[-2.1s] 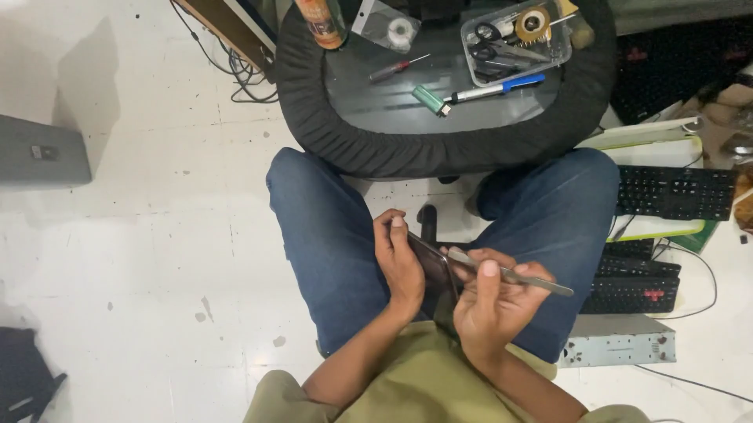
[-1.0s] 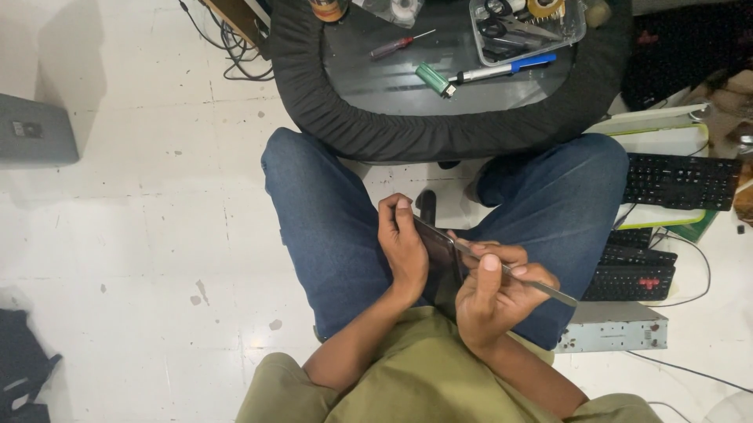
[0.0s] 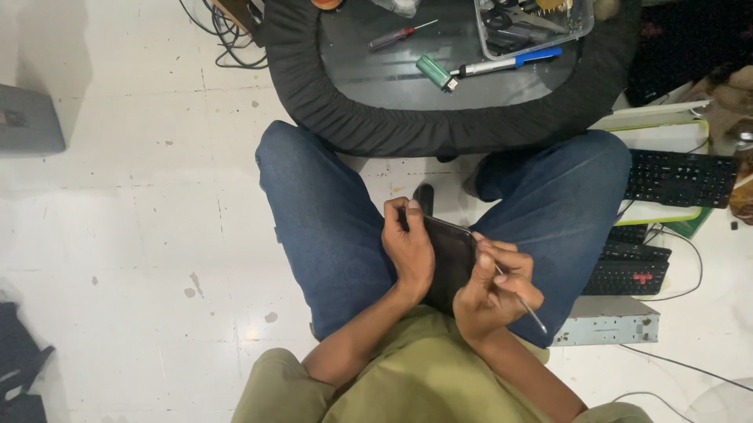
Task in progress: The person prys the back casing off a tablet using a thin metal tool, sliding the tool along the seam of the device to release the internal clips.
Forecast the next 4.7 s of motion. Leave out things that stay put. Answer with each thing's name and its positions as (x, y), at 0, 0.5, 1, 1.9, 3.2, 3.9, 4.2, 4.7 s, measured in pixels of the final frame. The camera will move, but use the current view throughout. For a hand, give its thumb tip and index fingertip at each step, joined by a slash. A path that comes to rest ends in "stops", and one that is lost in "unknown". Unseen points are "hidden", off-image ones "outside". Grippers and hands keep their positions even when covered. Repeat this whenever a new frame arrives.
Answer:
black tablet: (446, 261) (446, 261) (446, 260) (437, 270) (448, 258) (448, 123) (448, 112) (446, 96)
thin metal pry tool: (508, 282) (518, 271) (511, 265) (536, 301) (537, 239) (529, 42) (540, 19) (542, 44)
left hand: (411, 205)/(416, 210) (410, 204)/(412, 211) (411, 214)/(413, 221) (428, 254)/(426, 240) (418, 193)/(425, 208) (405, 38)/(418, 81) (404, 28)/(410, 71) (417, 32)/(419, 64)
right hand: (492, 255)/(504, 283) (495, 247)/(511, 271) (488, 243)/(498, 266) (513, 293)/(528, 294) (502, 231)/(510, 225) (491, 52)/(498, 39) (495, 42)/(505, 26) (499, 53)/(513, 49)

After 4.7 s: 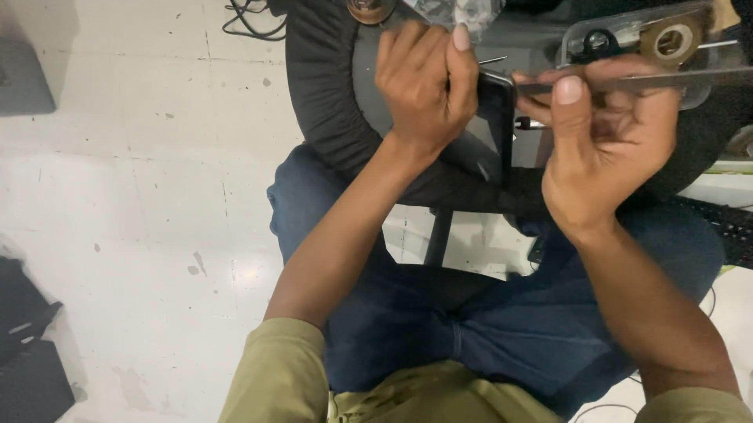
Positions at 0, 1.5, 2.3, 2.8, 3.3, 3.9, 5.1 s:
black tablet: (482, 127) (514, 127) (487, 173) (460, 102) (460, 109) (500, 224) (508, 245)
thin metal pry tool: (635, 82) (637, 121) (619, 156) (556, 174) (542, 204) outside outside
left hand: (458, 37)/(452, 72) (486, 78)/(477, 115) (395, 36)/(436, 98) (493, 124)/outside (527, 192)/outside (439, 325)/(569, 127) (413, 313)/(593, 185)
right hand: (569, 83)/(589, 77) (587, 110)/(607, 111) (560, 196)/(622, 154) (482, 170)/(528, 203) (499, 181)/(488, 142) outside/(733, 254) (638, 233)/(708, 227)

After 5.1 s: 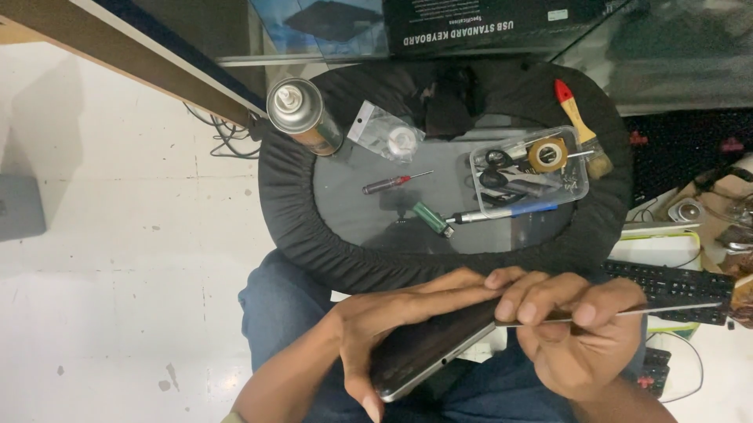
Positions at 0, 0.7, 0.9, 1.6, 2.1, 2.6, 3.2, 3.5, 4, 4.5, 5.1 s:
black tablet: (438, 347) (435, 346) (433, 341) (430, 318) (429, 311) (436, 314) (431, 306) (433, 317) (429, 317) stops
thin metal pry tool: (612, 314) (612, 318) (606, 311) (576, 280) (555, 269) (526, 239) (560, 260) (572, 289) (561, 300) (548, 300) (545, 286)
left hand: (369, 415)/(494, 292) (368, 408)/(489, 293) (373, 399)/(488, 292) (394, 368)/(481, 266) (403, 359)/(479, 264) (410, 365)/(485, 277) (401, 354)/(474, 255) (405, 362)/(485, 265) (412, 363)/(487, 265) (414, 362)/(486, 264) (417, 352)/(483, 283)
right hand: (542, 323)/(582, 316) (540, 331)/(576, 321) (536, 325)/(572, 317) (515, 287)/(533, 284) (505, 279)/(512, 278) (499, 273)/(499, 272) (512, 272)/(519, 269) (515, 294)/(520, 290) (501, 301)/(509, 299) (494, 302)/(495, 300) (491, 295)/(499, 293)

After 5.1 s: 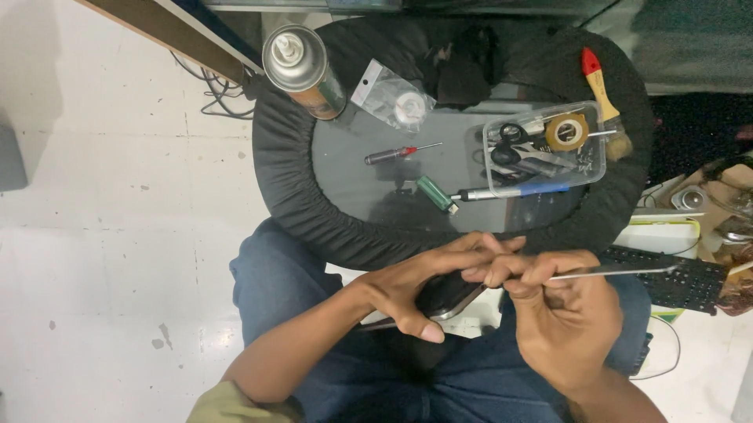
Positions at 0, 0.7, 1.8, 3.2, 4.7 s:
black tablet: (447, 296) (433, 305) (443, 222) (438, 181) (435, 178)
thin metal pry tool: (582, 274) (536, 251) (522, 181) (514, 244) (504, 180)
left hand: (437, 337)/(511, 267) (438, 328)/(479, 253) (469, 287)/(460, 183) (477, 234)/(448, 148) (467, 227)/(427, 132)
right hand: (520, 280)/(529, 279) (493, 268)/(493, 267) (476, 206)/(472, 183) (474, 203)/(482, 198) (461, 158)/(476, 153)

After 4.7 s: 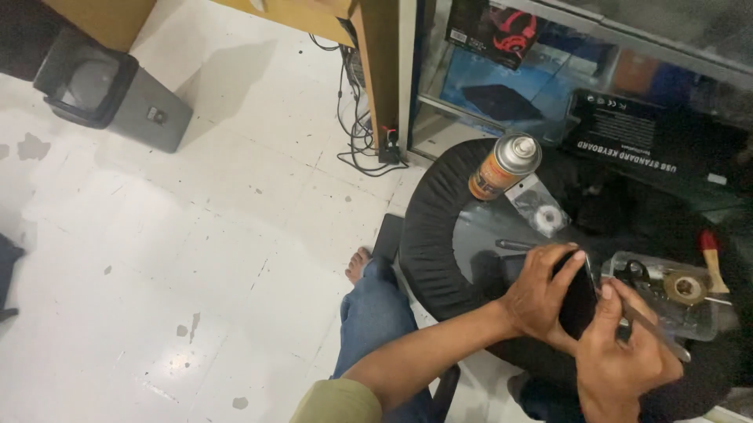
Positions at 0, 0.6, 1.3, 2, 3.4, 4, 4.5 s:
black tablet: (574, 296) (584, 302) (587, 310) (585, 309) (590, 319) stops
thin metal pry tool: (645, 322) (666, 333) (674, 277) (667, 316) (682, 304) (672, 327) (681, 328)
left hand: (592, 351)/(582, 258) (609, 357)/(587, 254) (613, 368)/(582, 255) (613, 372)/(583, 259) (619, 375)/(593, 273) (613, 373)/(588, 272) (616, 375)/(584, 272)
right hand: (610, 289)/(616, 291) (631, 290)/(632, 291) (623, 260)/(625, 255) (621, 280)/(624, 276) (614, 282)/(618, 280) (619, 291)/(622, 287) (623, 294)/(626, 290)

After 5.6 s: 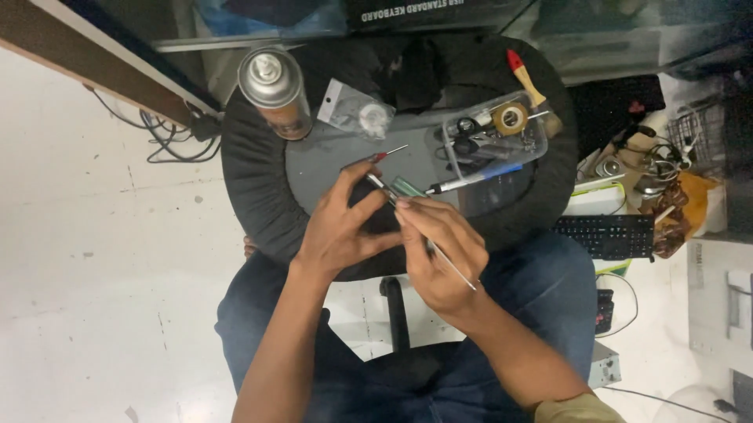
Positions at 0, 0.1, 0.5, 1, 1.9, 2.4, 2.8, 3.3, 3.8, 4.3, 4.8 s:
black tablet: (389, 204) (392, 202) (392, 201) (401, 203) (391, 204) (386, 205) (382, 202) (394, 215) (403, 218) stops
thin metal pry tool: (437, 249) (439, 247) (447, 247) (454, 252) (468, 232) (438, 268) (434, 265) (448, 205) (463, 214) (465, 197) (466, 194)
left hand: (410, 234)/(389, 195) (409, 231)/(389, 194) (415, 226)/(393, 201) (421, 228)/(404, 202) (393, 216)/(406, 202) (393, 220)/(404, 201) (390, 220)/(401, 201) (389, 213)/(393, 204) stops
right hand: (400, 208)/(397, 209) (402, 207)/(399, 208) (417, 208)/(410, 208) (416, 211)/(413, 214) (424, 207)/(426, 202) (404, 218)/(398, 216) (399, 219)/(392, 215) (392, 204)/(400, 194) (407, 205)/(414, 194) (406, 204)/(413, 199) (410, 211)/(415, 205)

